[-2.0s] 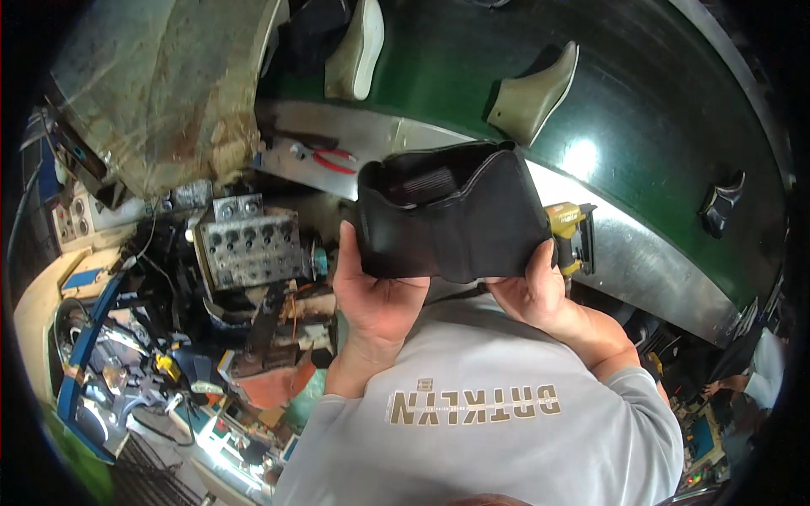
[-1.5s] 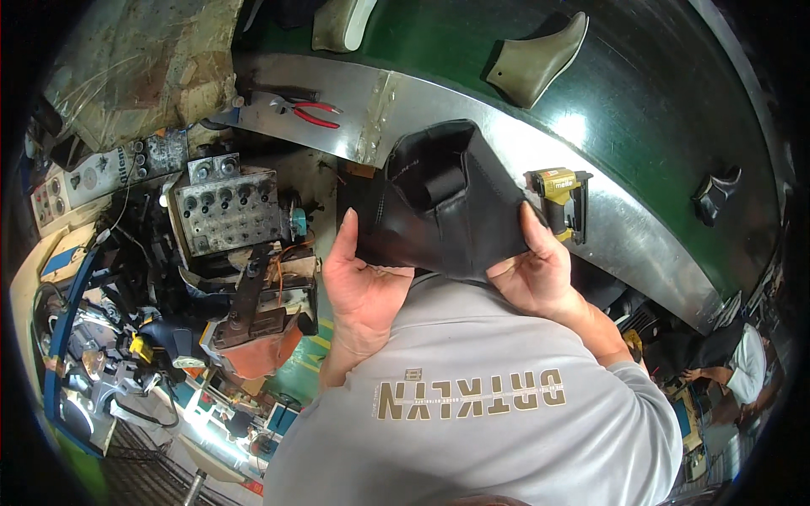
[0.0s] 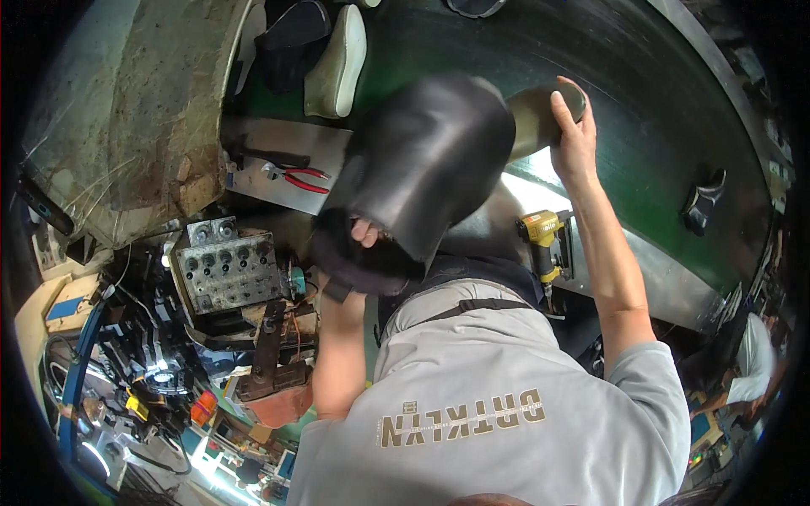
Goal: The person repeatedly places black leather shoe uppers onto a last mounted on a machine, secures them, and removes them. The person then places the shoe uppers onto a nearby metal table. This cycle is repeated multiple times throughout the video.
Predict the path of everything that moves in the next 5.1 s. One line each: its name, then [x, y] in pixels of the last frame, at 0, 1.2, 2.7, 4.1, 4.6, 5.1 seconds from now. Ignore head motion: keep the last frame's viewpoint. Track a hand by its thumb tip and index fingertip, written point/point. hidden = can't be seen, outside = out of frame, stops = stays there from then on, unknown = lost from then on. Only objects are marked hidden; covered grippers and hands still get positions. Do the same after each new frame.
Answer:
black leather boot upper: [415, 177] [449, 203] [238, 369] [189, 344] [188, 337] [171, 360]
pale green shoe last: [539, 118] [412, 264] [262, 454] [206, 388] [211, 384] [201, 406]
left hand: [320, 218]/[344, 211] [366, 228]/[381, 214] [221, 403]/[228, 400] [182, 387]/[181, 372] [190, 379]/[191, 372] [182, 402]/[180, 395]
right hand: [559, 94]/[558, 79] [532, 127]/[516, 123] [159, 360]/[167, 365] [165, 354]/[169, 356] [168, 349]/[173, 353] [167, 365]/[176, 364]

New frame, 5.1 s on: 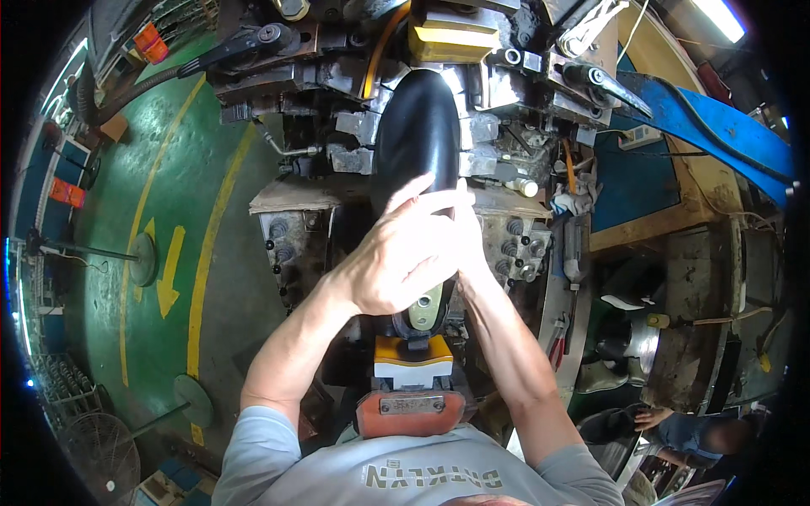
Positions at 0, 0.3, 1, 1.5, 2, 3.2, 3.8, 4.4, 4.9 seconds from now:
black leather boot upper: [418, 149] [420, 148] [417, 193] [404, 190] [404, 190] [417, 164] [397, 246] [404, 266] [404, 256]
pale green shoe last: [425, 307] [426, 318] [427, 309] [411, 309] [411, 309] [452, 323] [429, 302] [432, 327] [432, 306]
left hand: [448, 256]/[455, 245] [450, 255]/[452, 265] [364, 236]/[405, 225] [271, 271]/[271, 265] [266, 277]/[265, 274] [448, 268]/[456, 256] [368, 214]/[399, 207] [422, 255]/[401, 221] [375, 231]/[401, 236]
right hand: [468, 186]/[431, 181] [469, 193]/[429, 205] [465, 234]/[428, 225] [517, 278]/[513, 278] [507, 292]/[495, 294] [449, 173]/[417, 146] [459, 218]/[430, 213] stops

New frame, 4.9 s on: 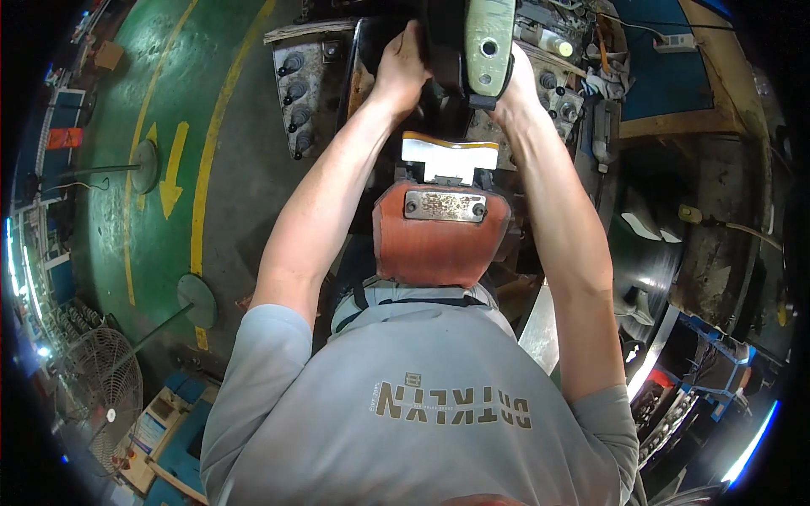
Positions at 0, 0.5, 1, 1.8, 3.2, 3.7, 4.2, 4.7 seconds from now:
black leather boot upper: [445, 38] [461, 34] [461, 34] [461, 34] hidden hidden hidden hidden
black leather boot on a last: hidden hidden [345, 172] [539, 275] [562, 430] stops
black leather boot upper: [602, 341] [602, 341] [602, 341] [602, 341] [593, 359] [641, 383] [618, 390] [591, 391]
left hand: [411, 28]/[437, 41] [429, 171]/[447, 172] [355, 224]/[345, 187] [573, 304]/[552, 275] [587, 353]/[580, 350] [616, 385]/[608, 381] [646, 379]/[646, 387] [616, 377]/[614, 382]
right hand: [496, 25]/[472, 23] [537, 117]/[526, 125] [542, 165]/[534, 170] [578, 338]/[562, 288] [601, 377]/[596, 357] [632, 395]/[639, 382] [607, 424]/[623, 404] [589, 414]/[596, 400]

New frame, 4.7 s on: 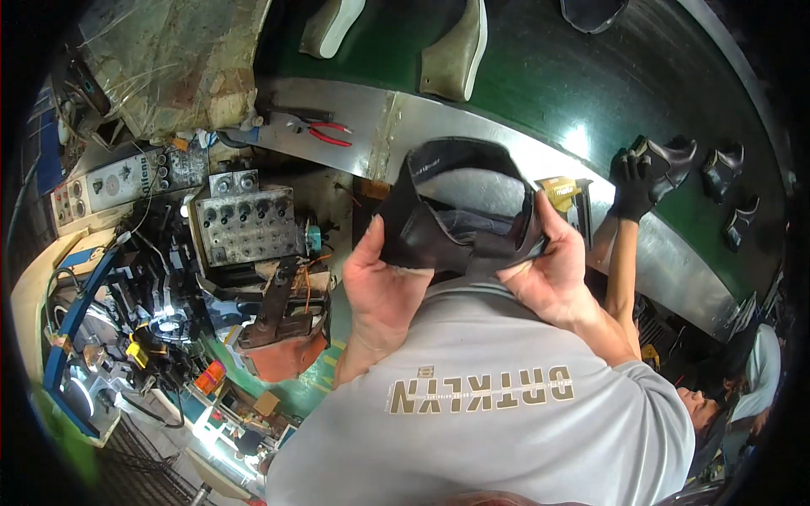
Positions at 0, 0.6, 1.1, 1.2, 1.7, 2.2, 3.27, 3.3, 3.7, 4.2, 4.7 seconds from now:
black leather boot upper: [458, 209] [437, 203] [418, 180] [411, 162] [365, 122] [350, 182] [488, 138] [487, 143] [454, 159] [428, 166] [423, 173]
pale green shoe last: [456, 56] [456, 56] [456, 56] [456, 56] [456, 56] [477, 76] [532, 84] [534, 84] [568, 92] [422, 223] [464, 218]
left hand: [366, 225]/[400, 201] [350, 227]/[375, 204] [339, 214]/[381, 172] [364, 218]/[421, 164] [327, 187]/[356, 145] [332, 218]/[337, 199] [414, 186]/[420, 154] [419, 188]/[422, 156] [432, 205]/[417, 169] [377, 188]/[393, 174] [379, 188]/[399, 176]
right hand: [538, 199]/[489, 194] [533, 196]/[491, 194] [528, 176]/[476, 169] [512, 166]/[460, 161] [478, 143]/[433, 170] [480, 15]/[521, 11] [580, 100]/[560, 91] [576, 102]/[556, 92] [597, 99]/[553, 86] [540, 87]/[523, 87] [516, 62]/[505, 65]

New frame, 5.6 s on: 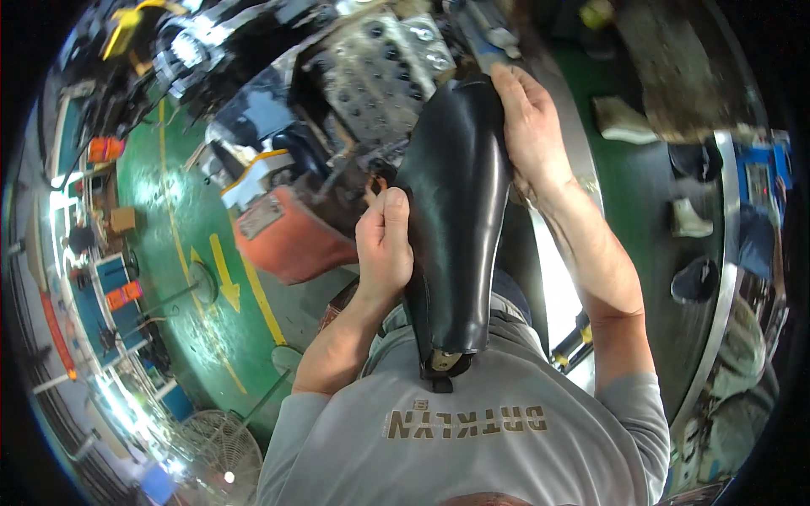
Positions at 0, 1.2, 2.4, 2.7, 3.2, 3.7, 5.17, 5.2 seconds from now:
black leather boot upper: [453, 221] [228, 66] [244, 62] [200, 49] [190, 52] [229, 66] stops
pale green shoe last: [444, 359] [191, 124] [199, 124] [155, 128] [134, 128] [181, 126] [173, 122] [173, 122]
left hand: [396, 193]/[411, 221] [184, 88]/[208, 80] [199, 88]/[211, 85] [192, 92]/[201, 78] [153, 101]/[177, 82] [206, 119]/[231, 93] [254, 203]/[247, 201] [258, 202]/[253, 196]
right hand: [501, 66]/[480, 84] [231, 31]/[229, 41] [242, 34]/[237, 46] [232, 41]/[225, 60] [236, 59]/[226, 77] [242, 60]/[226, 74] [431, 85]/[439, 92] [426, 90]/[429, 100]

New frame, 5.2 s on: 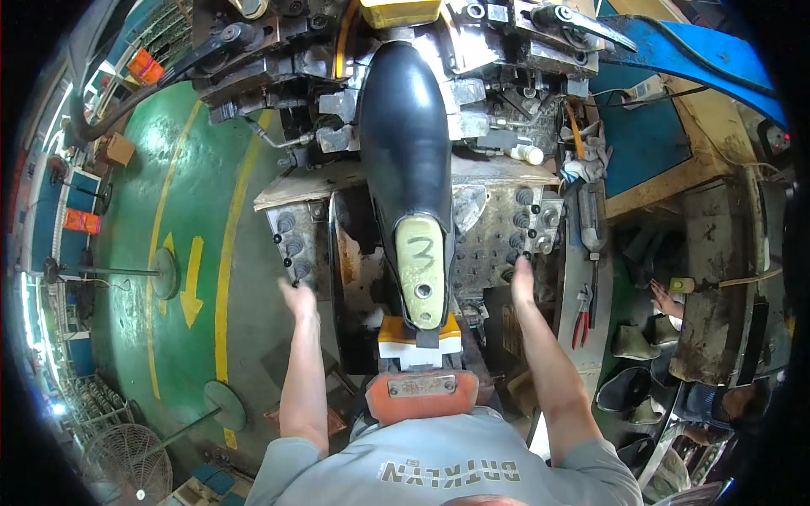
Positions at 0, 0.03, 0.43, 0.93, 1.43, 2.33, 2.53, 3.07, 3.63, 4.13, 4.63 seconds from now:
black leather boot upper: hidden hidden hidden hidden [366, 295] [459, 401] [531, 372] [593, 436] [597, 445] [606, 438] [591, 484]
pale green shoe last: hidden hidden hidden hidden hidden [480, 348] [546, 367] [590, 447] [596, 454] [607, 436] [582, 491]
left hand: [301, 282]/[289, 272] [306, 284]/[298, 270] [297, 288]/[278, 270] [416, 290]/[391, 255] [374, 313]/[356, 296] [520, 478]/[549, 345] [613, 388]/[600, 352] [650, 439]/[644, 427] [640, 448]/[636, 438] [661, 417]/[648, 427] [606, 423]/[597, 422]
right hand: [519, 256]/[516, 260] [513, 258]/[504, 262] [523, 272]/[515, 275] [526, 299]/[529, 299] [528, 325]/[521, 322] [512, 479]/[530, 426] [540, 441]/[581, 411] [659, 442]/[655, 420] [650, 449]/[650, 432] [616, 471]/[608, 450] [587, 496]/[582, 501]

